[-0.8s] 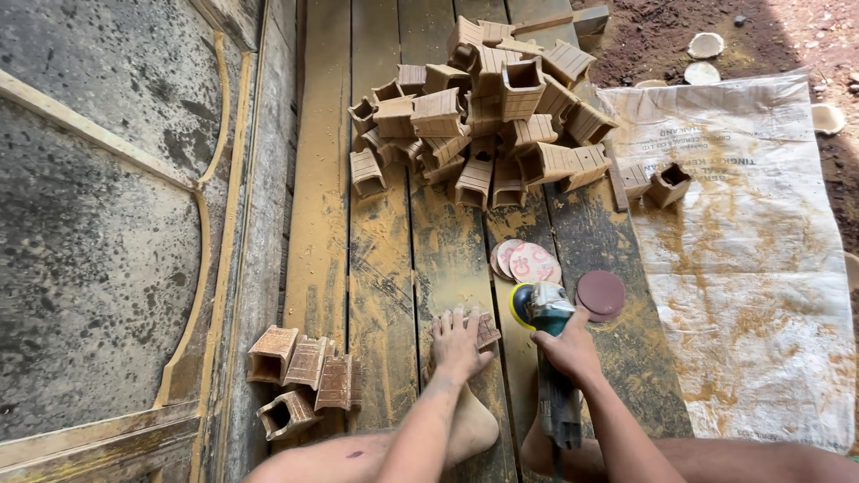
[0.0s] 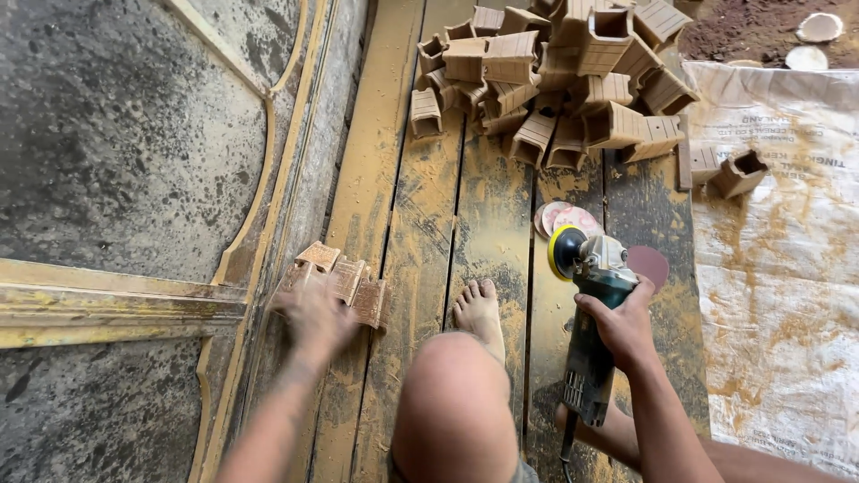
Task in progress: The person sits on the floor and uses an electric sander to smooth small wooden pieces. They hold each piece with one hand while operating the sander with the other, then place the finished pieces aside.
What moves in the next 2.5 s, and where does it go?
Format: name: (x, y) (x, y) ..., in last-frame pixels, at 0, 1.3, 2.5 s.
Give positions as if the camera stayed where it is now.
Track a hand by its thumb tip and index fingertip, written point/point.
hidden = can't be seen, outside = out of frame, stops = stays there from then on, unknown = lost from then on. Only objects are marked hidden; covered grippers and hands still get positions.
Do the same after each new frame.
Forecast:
electric sander with yellow disc: (597, 309) (611, 193) (672, 218)
small carved wooden piece: (297, 288) (298, 271) hidden
left hand: (352, 319)/(338, 285) (417, 319)/(421, 310) (595, 216)/(574, 198)
right hand: (568, 290)/(625, 276) (592, 191)/(649, 171) (651, 212)/(713, 205)

